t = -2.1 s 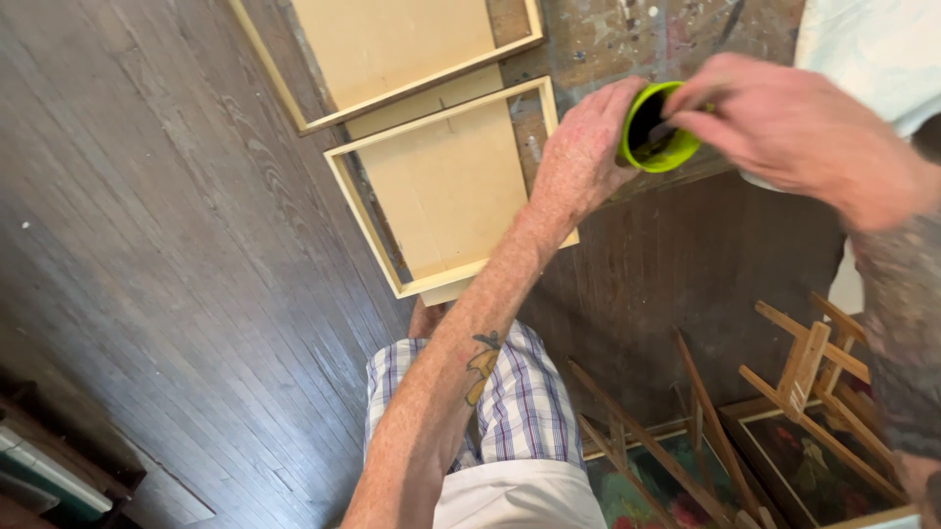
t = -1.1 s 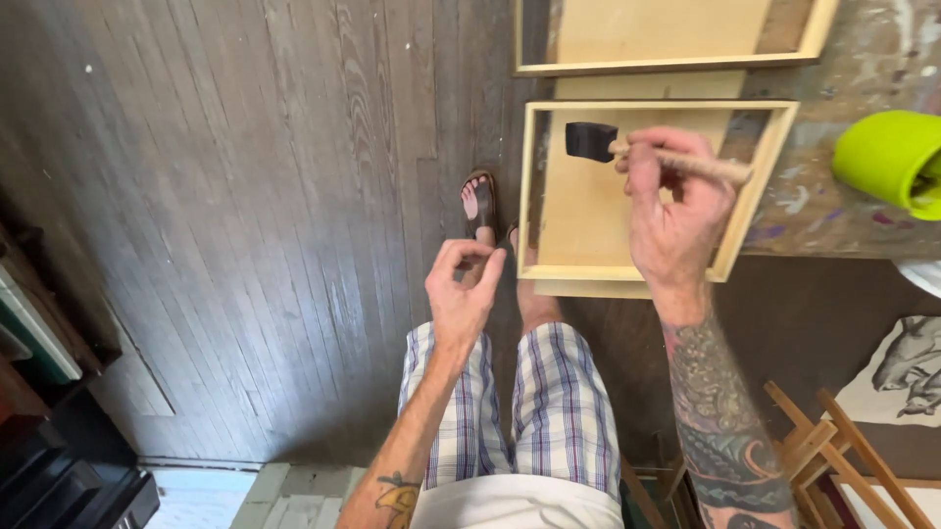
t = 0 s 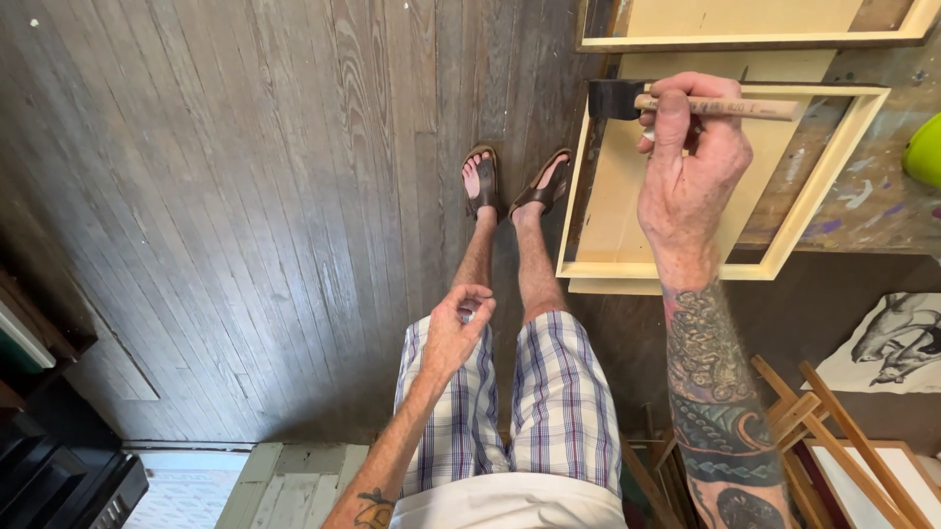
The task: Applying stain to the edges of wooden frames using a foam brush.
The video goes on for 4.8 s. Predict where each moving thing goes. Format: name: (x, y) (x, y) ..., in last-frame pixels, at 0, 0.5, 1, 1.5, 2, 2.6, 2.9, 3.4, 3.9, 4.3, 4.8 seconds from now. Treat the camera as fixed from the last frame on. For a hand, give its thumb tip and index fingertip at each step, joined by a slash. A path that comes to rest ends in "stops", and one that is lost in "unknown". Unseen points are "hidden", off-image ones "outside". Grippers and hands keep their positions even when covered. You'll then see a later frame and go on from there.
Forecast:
black foam brush with wooden handle: (688, 104) (692, 100) (685, 108) (700, 122) (903, 145) (880, 149) (806, 131) (913, 144) (887, 140) outside outside
left hand: (490, 302)/(491, 296) (488, 306)/(490, 301) (488, 309)/(488, 303) (477, 315)/(473, 310) (473, 319)/(472, 318) (476, 321)/(474, 320) (478, 321)/(475, 320) (484, 319)/(479, 316) stops
right hand: (676, 96)/(660, 93) (680, 94)/(666, 92) (672, 102)/(661, 96) (685, 110)/(675, 108) (903, 126)/(890, 114) (877, 132)/(867, 124) (785, 120)/(788, 107) (910, 131)/(891, 120) (878, 128)/(863, 116) outside/(929, 146) outside

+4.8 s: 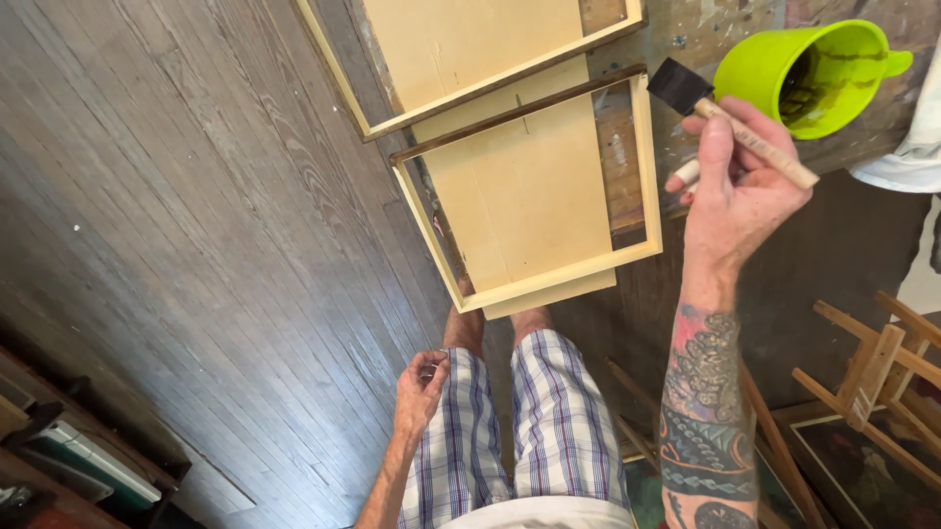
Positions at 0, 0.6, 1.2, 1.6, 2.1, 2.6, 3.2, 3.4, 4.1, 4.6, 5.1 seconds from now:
black foam brush with wooden handle: (729, 125) (712, 156) (717, 115) (728, 185) (712, 257) (706, 256) (707, 287) (722, 295) (700, 342) (658, 332) (636, 326)
left hand: (445, 360)/(446, 359) (449, 365)/(449, 364) (452, 368)/(453, 367) (452, 369)/(455, 369) (452, 373)/(453, 371) (445, 373)/(445, 371) (455, 384)/(450, 377) (465, 389)/(461, 382) (434, 392)/(432, 387) (335, 374)/(334, 371) (338, 371)/(336, 368)
right hand: (716, 121)/(723, 103) (699, 143)/(708, 128) (696, 105)/(703, 91) (715, 174)/(723, 160) (698, 250)/(706, 237) (695, 252)/(706, 238) (696, 279)/(704, 273) (706, 288)/(713, 281) (684, 329)/(698, 322) (650, 321)/(662, 320) (627, 322)/(644, 310)

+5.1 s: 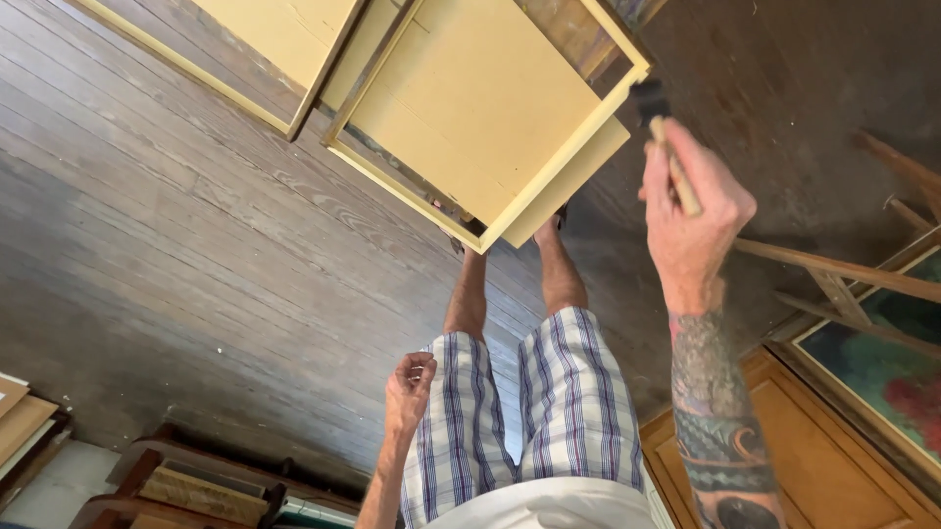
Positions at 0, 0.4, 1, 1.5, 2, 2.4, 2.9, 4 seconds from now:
black foam brush with wooden handle: (668, 148) (687, 126) (698, 128) (691, 129) (688, 119) (637, 179) (596, 216) (538, 277)
right hand: (655, 150)/(667, 125) (677, 119)/(679, 101) (679, 122)/(689, 102) (673, 127)/(683, 104) (670, 117)/(678, 95) (617, 180)/(619, 163) (586, 220)/(583, 206) (536, 283)/(533, 269)

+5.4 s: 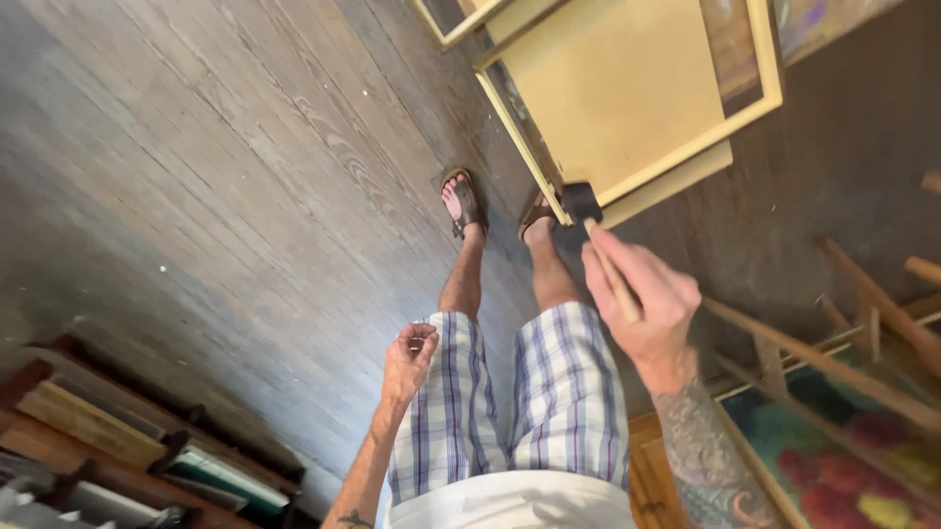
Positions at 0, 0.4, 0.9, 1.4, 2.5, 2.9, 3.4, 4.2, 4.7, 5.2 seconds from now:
black foam brush with wooden handle: (601, 250) (532, 133) (520, 128) (520, 119) (576, 195) (578, 222) (573, 197) (610, 266) (625, 260) (579, 201)
left hand: (436, 337)/(434, 333) (446, 346)/(445, 342) (443, 345)/(443, 341) (441, 345)/(440, 341) (447, 349)/(447, 345) (456, 352)/(456, 348) (474, 355)/(473, 349) (488, 353)/(487, 346) (498, 354)/(497, 347) (511, 355)/(509, 347)
right hand: (585, 246)/(586, 235) (523, 138)/(511, 120) (517, 139)/(503, 118) (518, 128)/(506, 108) (572, 204)/(563, 193) (575, 231)/(560, 219) (576, 210)/(560, 194) (608, 274)/(591, 263) (623, 271)/(609, 261) (576, 210)/(581, 206)

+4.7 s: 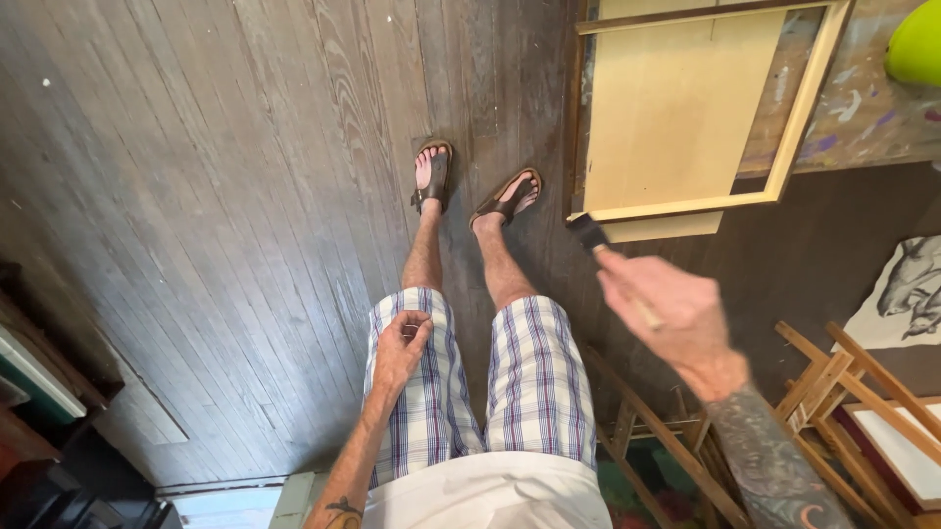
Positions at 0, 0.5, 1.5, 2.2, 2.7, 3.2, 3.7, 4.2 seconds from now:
black foam brush with wooden handle: (615, 270) (598, 200) (593, 190) (666, 14) outside (726, 308) (892, 412) (923, 408)
left hand: (429, 325)/(428, 318) (440, 330)/(440, 323) (450, 329)/(449, 324) (444, 325)/(447, 323) (442, 322)/(445, 319) (456, 308)/(457, 303) (779, 117)/(777, 111) outside
right hand: (607, 281)/(600, 266) (591, 208)/(595, 207) (586, 202)/(584, 191) (653, 7)/(652, 9) outside (718, 301)/(721, 299) (887, 401)/(893, 407) (929, 393)/(921, 400)

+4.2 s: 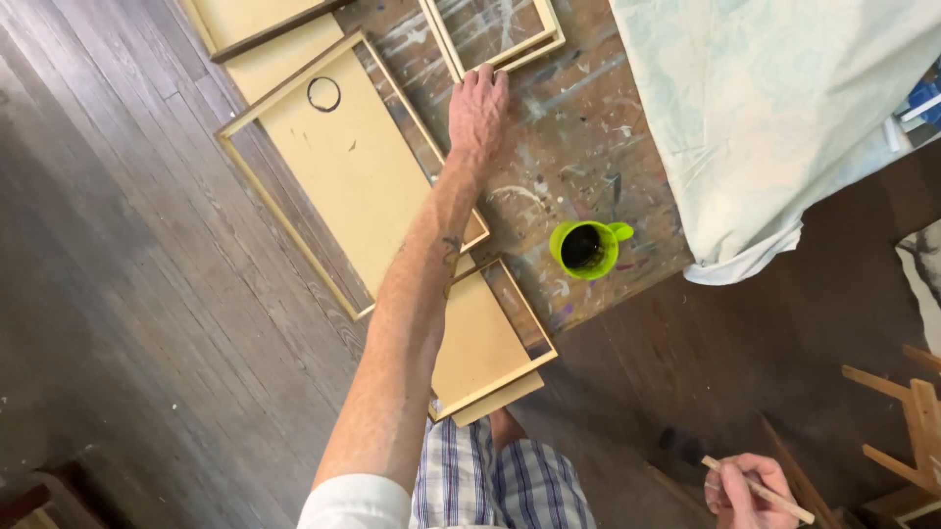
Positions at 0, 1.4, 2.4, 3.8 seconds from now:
black foam brush with wooden handle: (734, 476) (823, 362) (789, 285) (581, 236)
small unstained wooden frame: (491, 19) (491, 6) (482, 141) outside
left hand: (491, 106)/(497, 82) (518, 82)/(521, 77) (619, 297)/(616, 254) outside
right hand: (732, 461)/(731, 469) (813, 356)/(808, 359) (775, 285)/(777, 293) (572, 242)/(573, 233)

